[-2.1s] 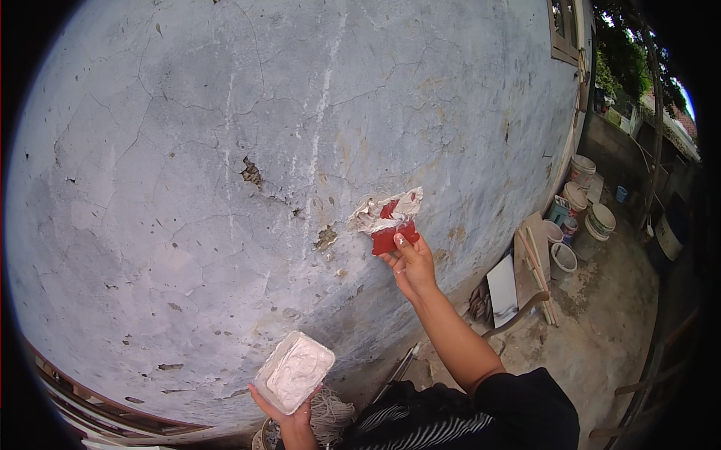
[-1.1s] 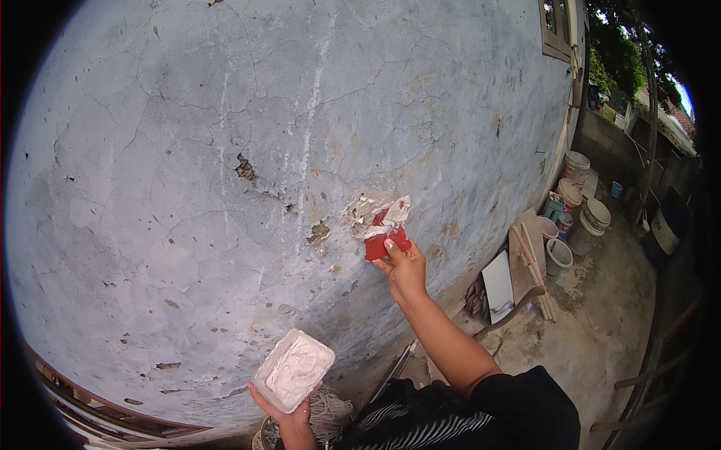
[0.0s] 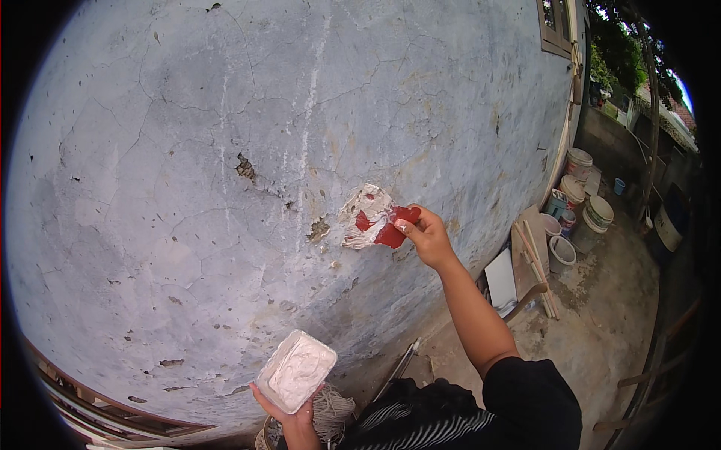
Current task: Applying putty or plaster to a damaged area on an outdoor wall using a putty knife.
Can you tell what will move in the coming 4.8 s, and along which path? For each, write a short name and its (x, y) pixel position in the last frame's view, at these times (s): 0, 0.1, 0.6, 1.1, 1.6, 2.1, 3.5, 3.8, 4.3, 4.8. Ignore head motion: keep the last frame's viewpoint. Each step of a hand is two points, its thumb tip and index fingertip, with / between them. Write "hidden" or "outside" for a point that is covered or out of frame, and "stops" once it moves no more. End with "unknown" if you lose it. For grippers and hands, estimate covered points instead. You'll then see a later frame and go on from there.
red putty knife: (379, 223) (376, 217) (377, 204) (393, 192) (414, 185) (436, 193) (339, 224) (328, 235) (322, 241) (324, 257)
right hand: (396, 221)/(394, 220) (392, 216)/(391, 216) (392, 194)/(395, 194) (407, 183)/(409, 181) (430, 181)/(433, 180) (448, 205)/(443, 188) (335, 257)/(334, 225) (326, 267)/(323, 234) (317, 278)/(313, 245) (331, 291)/(323, 263)

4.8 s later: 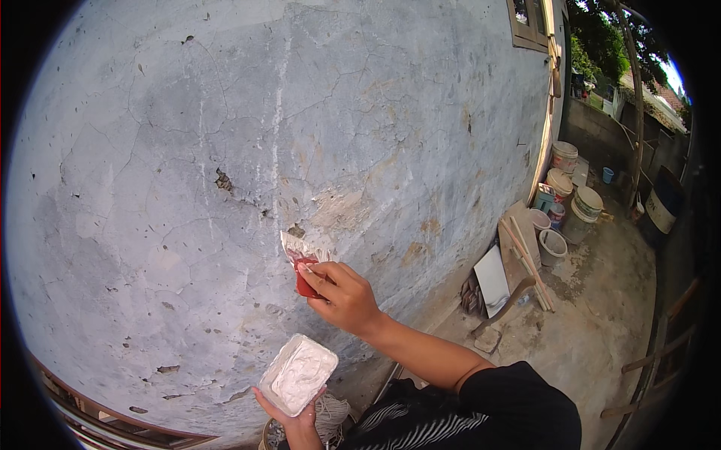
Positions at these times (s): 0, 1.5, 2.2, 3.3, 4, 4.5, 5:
red putty knife: (304, 260) (389, 249) (370, 284) (414, 235) (400, 241) (392, 269) (408, 273)
rectangular tub of white putty: (297, 375) (333, 388) (343, 394) (374, 384) (376, 378) (375, 383) (380, 377)
left hand: (250, 389)/(277, 363) (289, 412)/(308, 380) (304, 421)/(316, 389) (333, 419)/(346, 381) (332, 414)/(347, 376) (332, 418)/(346, 380) (336, 414)/(350, 375)
right hand: (313, 292)/(303, 265) (384, 278)/(383, 256) (377, 307)/(371, 288) (426, 232)/(429, 231) (410, 260)/(400, 246) (401, 285)/(390, 278) (425, 279)/(415, 273)

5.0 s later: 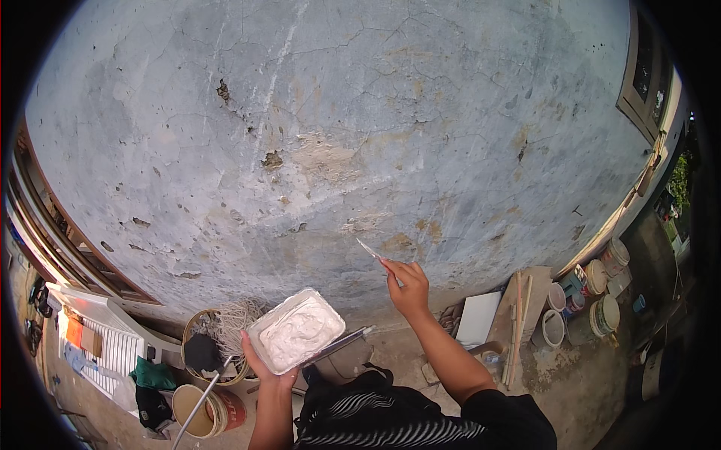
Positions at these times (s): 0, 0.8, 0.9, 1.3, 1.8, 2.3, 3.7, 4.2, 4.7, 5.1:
red putty knife: (376, 256) (364, 279) (360, 283) (366, 281) (353, 295) (353, 290) (360, 257) (335, 228) (334, 180) (308, 169)
rectangular tub of white putty: (295, 331) (321, 319) (321, 320) (322, 320) (323, 323) (320, 323) (290, 305) (268, 275) (261, 266) (251, 272)
left hand: (237, 334)/(274, 312) (260, 316)/(301, 296) (260, 317)/(300, 297) (263, 317)/(303, 299) (265, 319)/(305, 300) (263, 319)/(302, 300) (231, 308)/(269, 287) (216, 274)/(255, 258) (213, 261)/(251, 249) (205, 266)/(245, 255)
right hand: (389, 273)/(382, 261) (380, 289)/(382, 278) (376, 293)/(377, 283) (378, 292)/(379, 285) (368, 299)/(368, 293) (367, 295)/(367, 283) (370, 267)/(377, 255) (342, 244)/(355, 232) (334, 200)/(354, 190) (316, 185)/(334, 175)

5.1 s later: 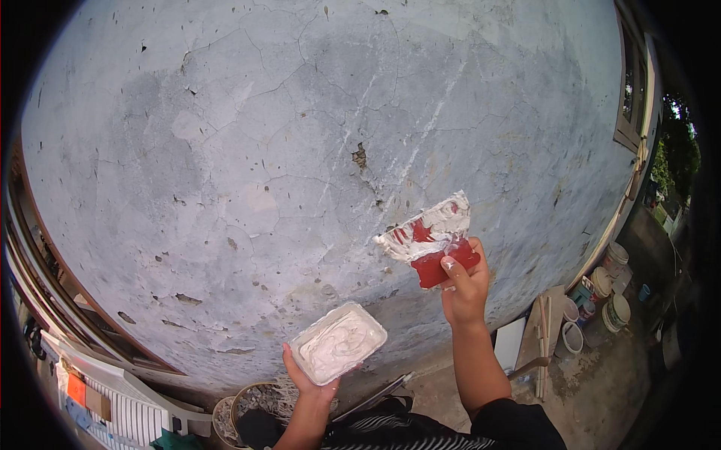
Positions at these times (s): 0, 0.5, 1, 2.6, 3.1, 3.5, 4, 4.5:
red putty knife: (434, 241) (372, 354) (407, 336) (416, 168) (433, 181) (420, 187) (431, 196) (433, 201)
rectangular tub of white putty: (337, 343) (329, 339) (327, 342) (299, 350) stops
left hand: (282, 344)/(324, 327) (270, 342)/(307, 324) (271, 344)/(311, 328) (247, 356)/(281, 334) stops
right hand: (448, 256)/(460, 245) (399, 352)/(383, 348) (432, 335)/(419, 332) (438, 187)/(450, 177) (446, 199)/(457, 191) (440, 205)/(451, 195) (443, 215)/(454, 206) (440, 221)/(451, 211)

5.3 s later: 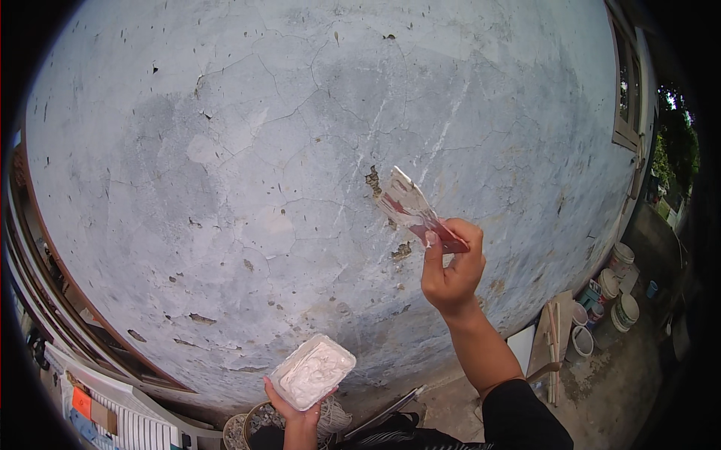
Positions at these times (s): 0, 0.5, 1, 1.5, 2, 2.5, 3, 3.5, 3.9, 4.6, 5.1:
red putty knife: (416, 213) (395, 205) (395, 190) (400, 204) (389, 232) (365, 250) (371, 249) (363, 258) (371, 255) (372, 268) (373, 273)
rectangular tub of white putty: (312, 372) (305, 375) (291, 375) (286, 375) stops
left hand: (261, 379)/(295, 357) (255, 382)/(287, 361) (243, 384)/(273, 362) (240, 385)/(268, 364) stops
right hand: (428, 235)/(440, 223) (412, 227)/(418, 218) (411, 215)/(417, 205) (415, 226)/(422, 216) (407, 248)/(404, 236) (377, 277)/(374, 261) (380, 277)/(378, 261) (378, 281)/(368, 264) (381, 279)/(376, 261) (385, 290)/(378, 271) (387, 292)/(380, 271)

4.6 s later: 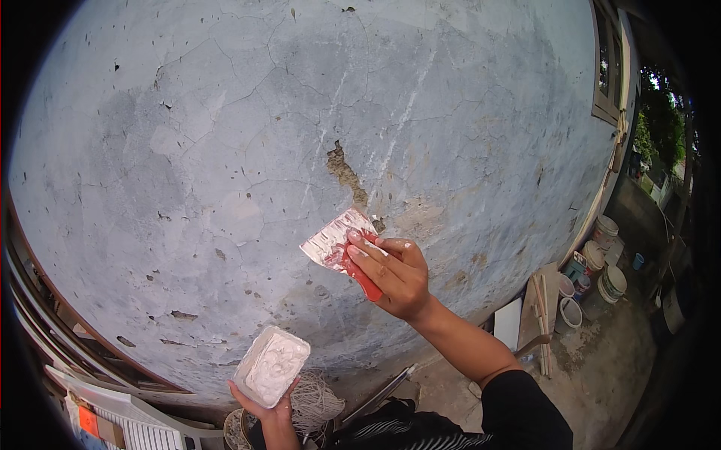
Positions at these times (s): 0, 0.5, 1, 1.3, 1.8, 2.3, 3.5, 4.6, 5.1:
red putty knife: (345, 247) (346, 253) (352, 249) (353, 251) (352, 258) (354, 256) (364, 254) (354, 245) (343, 233)
right hand: (360, 269)/(350, 250) (362, 271)/(352, 250) (365, 273)/(354, 257) (367, 273)/(355, 259) (368, 273)/(356, 258) (369, 272)/(357, 257) (374, 274)/(365, 260) (363, 265)/(355, 247) (357, 256)/(348, 236)

